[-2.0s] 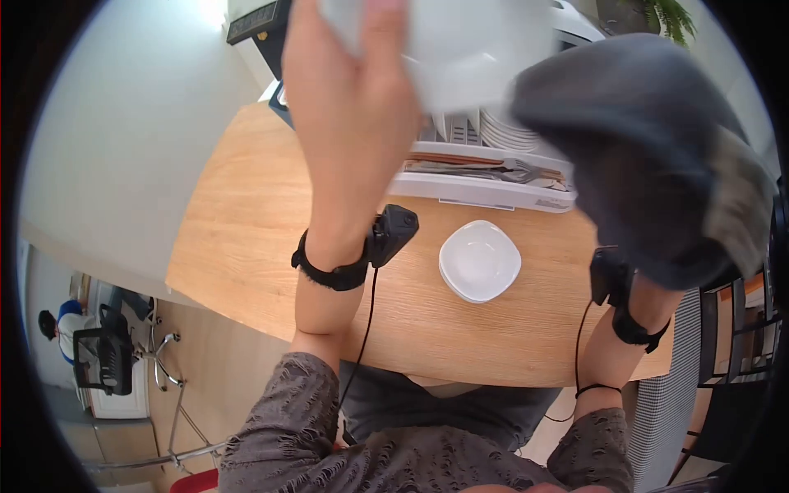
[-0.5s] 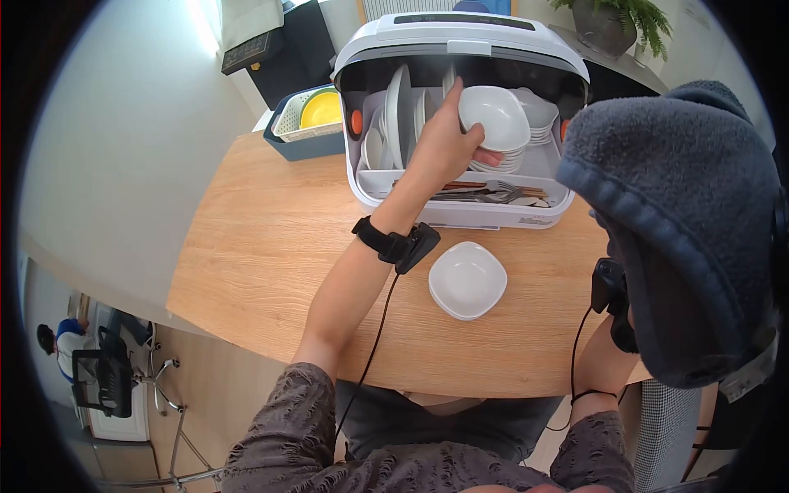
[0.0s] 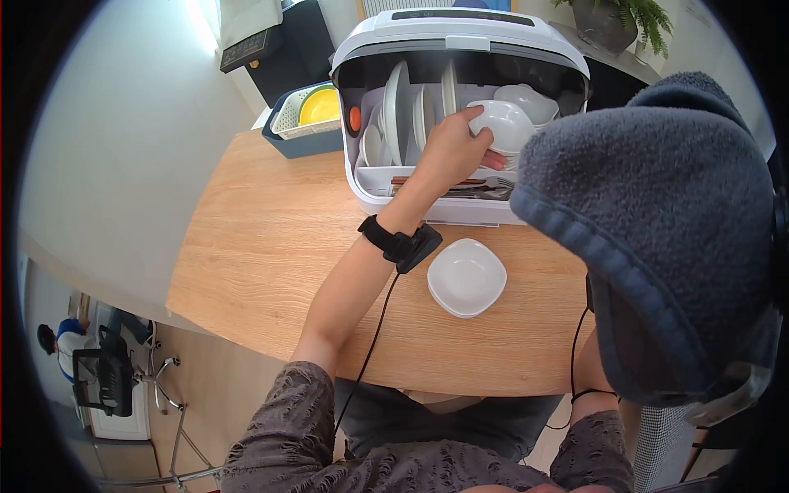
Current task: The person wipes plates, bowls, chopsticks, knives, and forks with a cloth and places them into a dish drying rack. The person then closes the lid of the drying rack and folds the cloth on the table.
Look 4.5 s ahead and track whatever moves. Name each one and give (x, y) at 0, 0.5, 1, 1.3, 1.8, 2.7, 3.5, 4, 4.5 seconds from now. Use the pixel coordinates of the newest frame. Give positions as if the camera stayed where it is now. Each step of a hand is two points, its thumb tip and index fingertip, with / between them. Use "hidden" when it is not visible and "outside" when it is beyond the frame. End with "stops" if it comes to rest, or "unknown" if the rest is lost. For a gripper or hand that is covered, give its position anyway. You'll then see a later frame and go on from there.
gray-blue cloth: (660, 234) (478, 283) (550, 217) (656, 166) (697, 217) (653, 163) (607, 250) (544, 256) (536, 250)
small white square bowl: (501, 126) (503, 123) (484, 117) (492, 119) stops
small white square bowl: (466, 277) (466, 277) (466, 277) (466, 277) (470, 279) (528, 193) (517, 188) hidden hidden
left hand: (488, 134)/(482, 112) (504, 130)/(479, 123) (505, 154)/(485, 134) (504, 165)/(489, 152) (479, 258)/(496, 239) (505, 162)/(503, 144) (530, 149)/(507, 123) (513, 173)/(519, 150) (513, 192)/(503, 153)
right hand: (500, 159)/(565, 107) (448, 217)/(475, 170) (462, 137)/(480, 76) (602, 124)/(624, 78) (569, 35)/outside (691, 184)/(690, 148) (564, 252)/(578, 147) (544, 229)/(541, 155) (531, 200)/(529, 161)

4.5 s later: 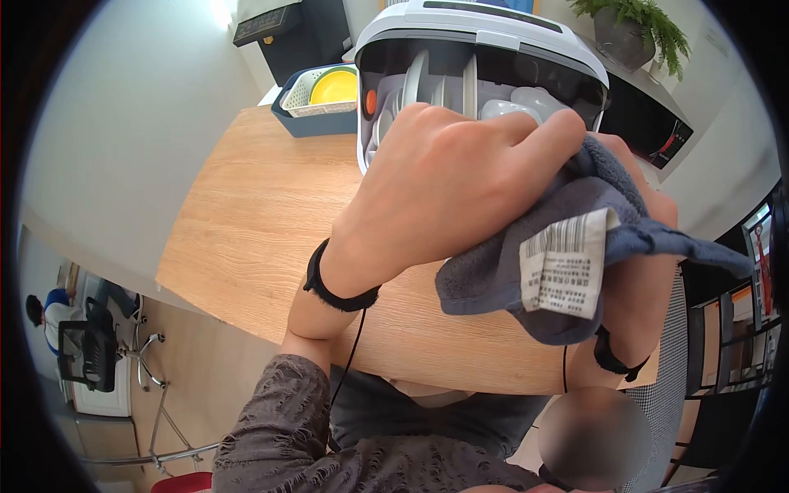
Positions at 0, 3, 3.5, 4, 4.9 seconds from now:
gray-blue cloth: (561, 246) (616, 194) (597, 194) (601, 194) (646, 172)
small white square bowl: hidden (556, 113) (546, 119) (533, 111) (461, 75)
left hand: (547, 186)/(543, 147) (535, 114)/(512, 96) (535, 119)/(519, 96) (508, 104)/(493, 79) (440, 61)/(437, 64)
right hand: (559, 197)/(562, 159) (697, 317)/(718, 291) (576, 148)/(602, 99) (627, 199)/(632, 162) (599, 164)/(588, 165)

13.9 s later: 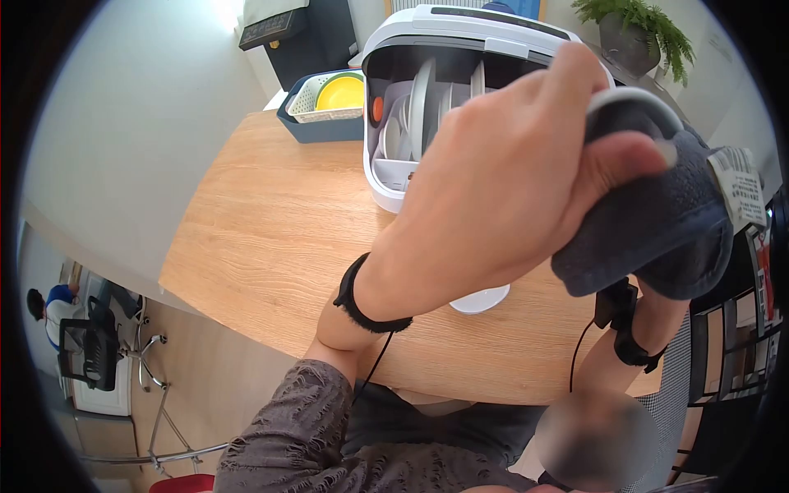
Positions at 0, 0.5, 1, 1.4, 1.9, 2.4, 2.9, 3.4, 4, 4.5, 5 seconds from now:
gray-blue cloth: hidden hidden (608, 180) (564, 158) (699, 194) (723, 221) (721, 230) (721, 237) (716, 248) (705, 257) (695, 279)
small white square bowl: (623, 129) (584, 117) (565, 107) (524, 77) (493, 65) (548, 105) (529, 119) (526, 119) (525, 125) (526, 126) (519, 119)
left hand: (664, 161)/(585, 104) (627, 150)/(532, 102) (604, 113)/(525, 106) (526, 104)/(499, 96) (486, 48)/(485, 41) (529, 105)/(533, 63) (512, 124)/(518, 107) (526, 132)/(513, 113) (525, 136)/(512, 125) (519, 135)/(501, 131) (521, 237)/(521, 215)

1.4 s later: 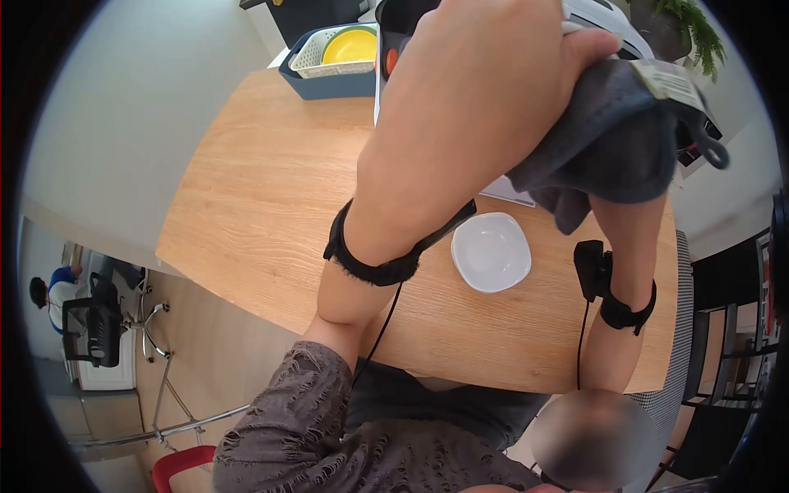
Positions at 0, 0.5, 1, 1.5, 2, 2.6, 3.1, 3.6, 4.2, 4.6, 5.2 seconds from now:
gray-blue cloth: (610, 136) (732, 201) (754, 237) (752, 247) (755, 257) (753, 271) (752, 288) (740, 309) (753, 293) (758, 280) (716, 279)
small white square bowl: (571, 37) (529, 21) (584, 75) (560, 86) (556, 86) (556, 92) (558, 94) (549, 84) stops
small white square bowl: (491, 251) (491, 251) (491, 251) (491, 251) (491, 251) (491, 251) (491, 251) (491, 251) (491, 251) (482, 258) (720, 201)
left hand: (596, 65)/(556, 50) outside (571, 70)/(577, 26) (546, 89)/(551, 72) (561, 99)/(546, 77) (562, 104)/(546, 90) (556, 102)/(534, 95) (553, 219)/(553, 192) (473, 235)/(483, 206) (466, 225)/(456, 210) (722, 102)/(695, 64)
right hand: (569, 150)/(595, 114) (725, 233)/(741, 201) (720, 249)/(743, 217) (723, 248)/(746, 214) (719, 239)/(743, 201) (713, 244)/(741, 199) (683, 182)/(714, 119) (676, 350)/(732, 299) (730, 299)/(765, 264) unknown

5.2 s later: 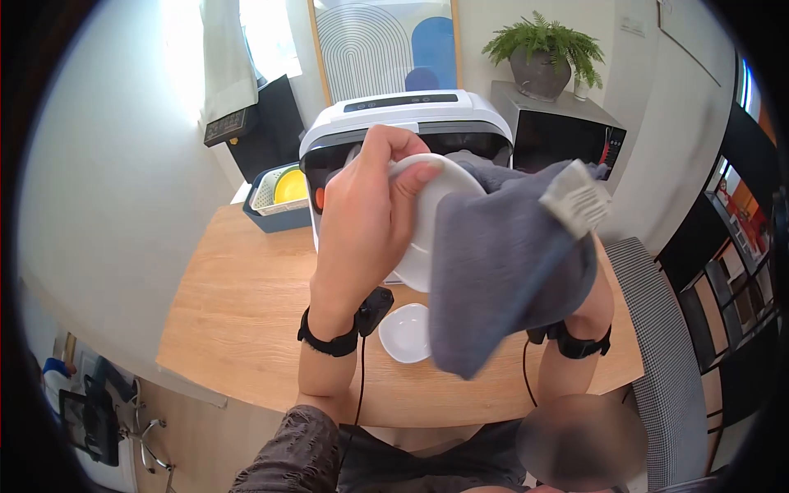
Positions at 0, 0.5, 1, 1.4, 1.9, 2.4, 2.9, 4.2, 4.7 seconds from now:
gray-blue cloth: (512, 259) (475, 222) (483, 252) (474, 263) (464, 269) (462, 271) (427, 255) (426, 238) (574, 198)
small white square bowl: (432, 222) (400, 184) (435, 213) (440, 217) (439, 221) (436, 219) (402, 193) (403, 169) (392, 159)
left hand: (433, 162)/(413, 154) (416, 181)/(407, 166) (448, 220)/(419, 225) (452, 216)/(427, 238) (453, 225)/(419, 238) (447, 226)/(414, 233) (406, 194)/(386, 195) (393, 159)/(392, 155) (390, 171)/(392, 151)
right hand: (488, 266)/(486, 204) (451, 204)/(460, 165) (434, 211)/(446, 175) (425, 219)/(448, 187) (400, 233)/(426, 196) (399, 246)/(415, 204) (347, 293)/(355, 244) (343, 318)/(334, 272) (548, 278)/(524, 239)

